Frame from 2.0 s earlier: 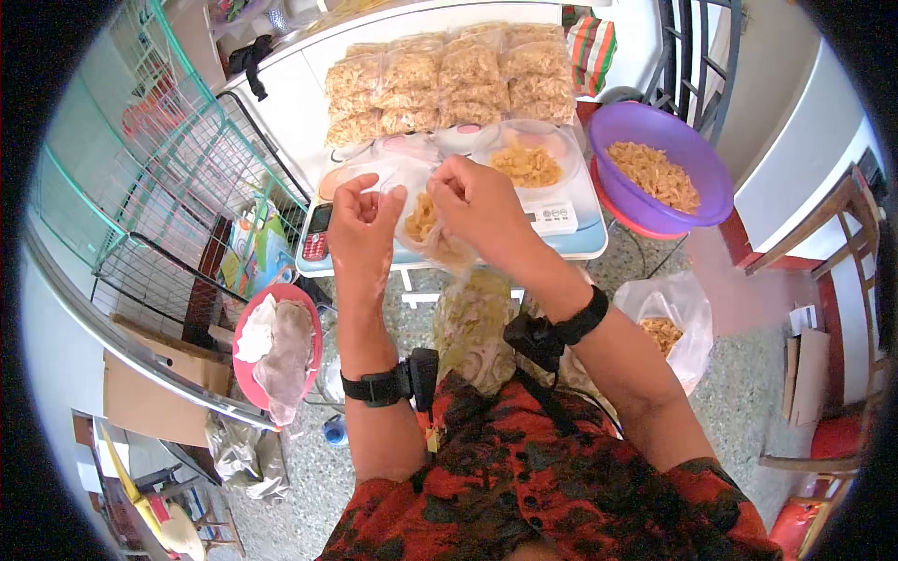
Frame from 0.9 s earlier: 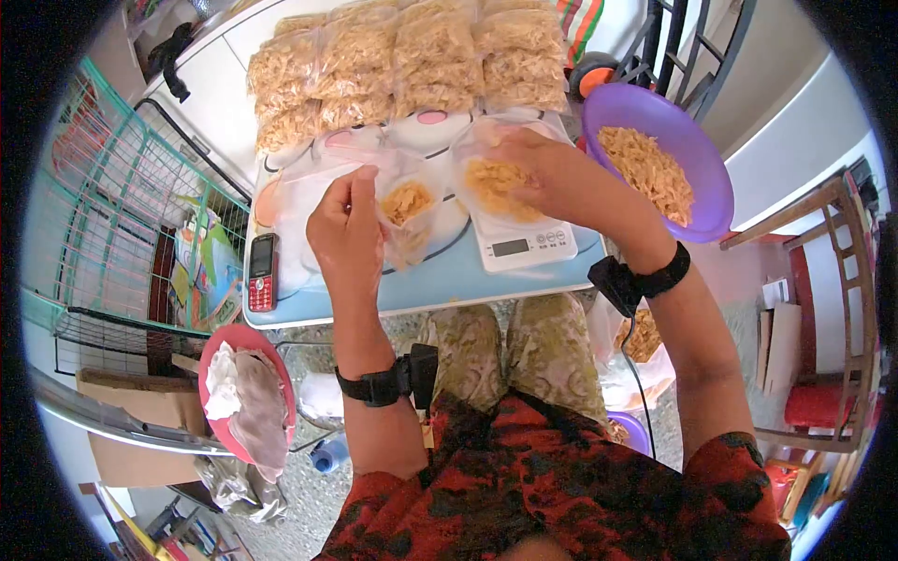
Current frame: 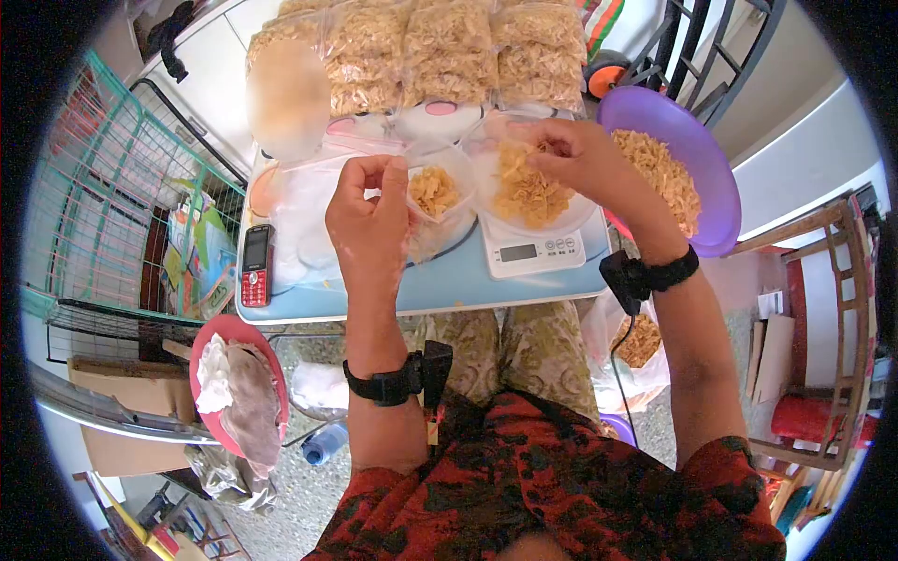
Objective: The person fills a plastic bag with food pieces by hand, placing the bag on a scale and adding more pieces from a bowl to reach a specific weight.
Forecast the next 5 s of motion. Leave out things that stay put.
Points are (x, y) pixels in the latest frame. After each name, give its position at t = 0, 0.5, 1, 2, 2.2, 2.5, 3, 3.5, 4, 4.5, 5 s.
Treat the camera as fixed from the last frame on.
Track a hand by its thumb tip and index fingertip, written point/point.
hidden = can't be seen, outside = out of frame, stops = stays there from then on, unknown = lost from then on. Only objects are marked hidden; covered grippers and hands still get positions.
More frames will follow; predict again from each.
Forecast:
clear zip bag with food strips: (436, 205) (439, 208) (437, 210) (443, 205) (440, 207) (430, 218) (421, 228) (413, 210) (414, 201) (423, 190) (428, 194)
pinch of yellow food strips: hidden hidden (522, 173) (541, 123) (486, 143) (431, 182) hidden hidden hidden hidden hidden
left hand: (400, 158)/(398, 168) (405, 166)/(407, 175) (405, 166)/(404, 172) (406, 162)/(404, 163) (408, 160)/(406, 164) (398, 161)/(400, 167) (390, 166)/(393, 174) (364, 176)/(363, 168) (380, 165)/(374, 154) (392, 170)/(386, 160) (400, 176)/(395, 163)
right hand: (533, 161)/(536, 150) (534, 170)/(533, 143) (533, 182)/(535, 169) (552, 121)/(545, 129) (491, 151)/(489, 151) (440, 185)/(448, 171) (421, 198)/(426, 188) (514, 137)/(513, 133) (505, 172)/(505, 146) (513, 157)/(512, 147) (557, 184)/(545, 157)

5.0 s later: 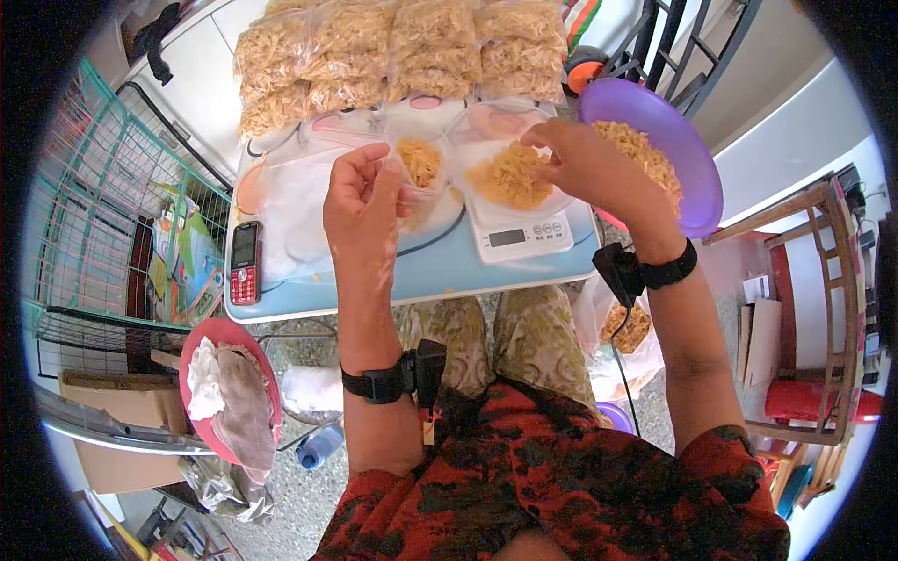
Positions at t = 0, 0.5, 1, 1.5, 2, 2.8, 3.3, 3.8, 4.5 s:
clear zip bag with food strips: (420, 178) (418, 175) (416, 175) (417, 174) (416, 174) (416, 174) (408, 186) (387, 185) (382, 181)
pinch of yellow food strips: hidden hidden hidden hidden (509, 147) (502, 114) (396, 152) (375, 155) hidden
left hand: (393, 161)/(387, 150) (396, 161)/(383, 150) (394, 165)/(382, 153) (397, 164)/(383, 153) (398, 165)/(375, 153) (399, 162)/(375, 148) (389, 166)/(365, 151) (359, 172)/(341, 161) (356, 178)/(338, 165)
right hand: (543, 168)/(531, 142) (536, 173)/(527, 157) (519, 156)/(521, 138) (510, 176)/(507, 163) (515, 137)/(511, 136) (519, 106)/(503, 99) (402, 156)/(401, 145) (396, 152)/(385, 142) (425, 122)/(409, 111)

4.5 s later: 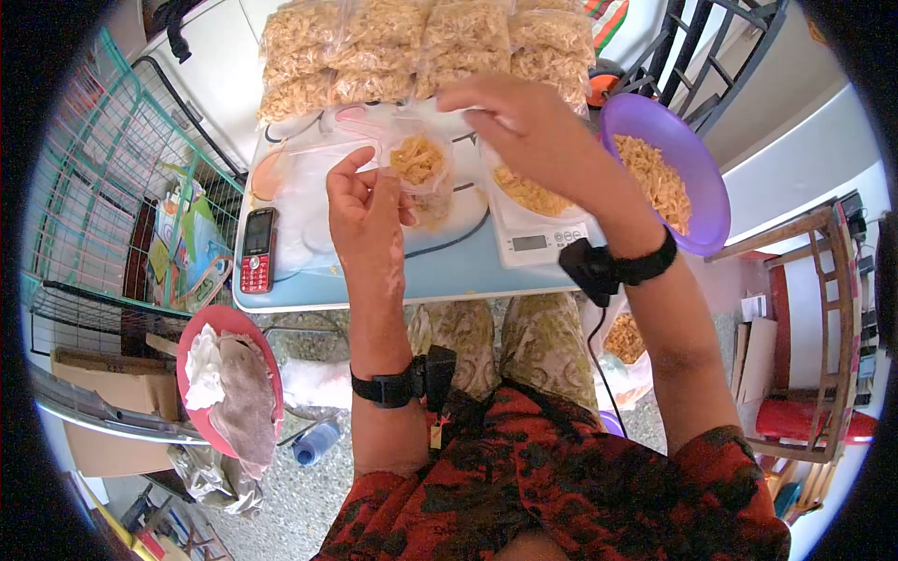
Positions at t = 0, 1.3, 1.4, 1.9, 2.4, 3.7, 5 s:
clear zip bag with food strips: (420, 175) (451, 177) (450, 178) (454, 178) (455, 180) (427, 207) (441, 167)
pinch of yellow food strips: hidden (534, 160) (535, 155) (562, 124) (529, 112) (412, 166) hidden
left hand: (394, 170)/(373, 156) (427, 163)/(411, 148) (426, 163)/(409, 147) (431, 166)/(412, 147) (433, 165)/(414, 147) (393, 172)/(378, 156) (404, 152)/(393, 133)
right hand: (473, 120)/(456, 108) (546, 156)/(552, 145) (545, 158)/(549, 147) (578, 124)/(570, 119) (545, 112)/(538, 106) (444, 193)/(421, 187) (546, 166)/(545, 153)

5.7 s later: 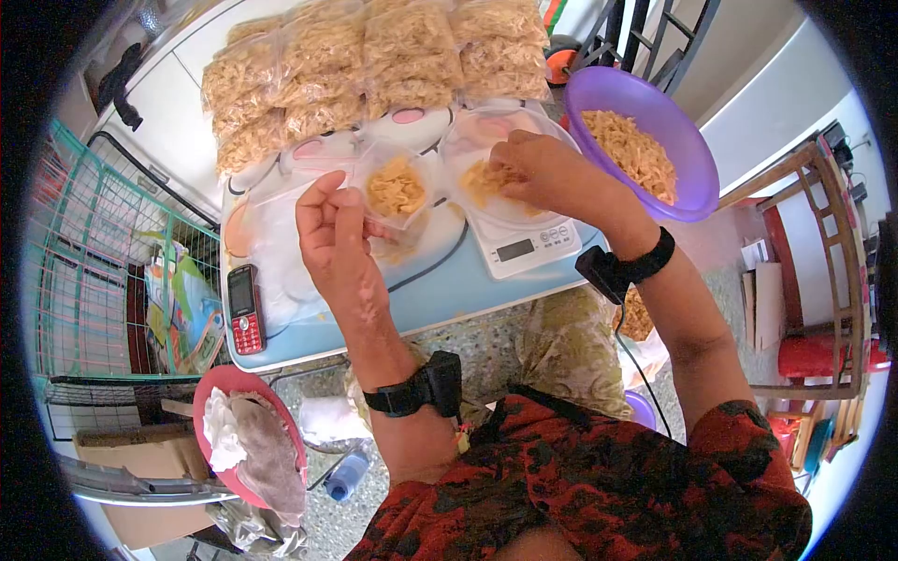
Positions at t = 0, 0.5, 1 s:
pinch of yellow food strips: (498, 173) (511, 154) (520, 126)
left hand: (350, 194)/(338, 176) (353, 197)/(340, 181) (362, 195)/(356, 179)
right hand: (513, 186)/(504, 167) (522, 157)/(519, 149) (544, 122)/(535, 121)

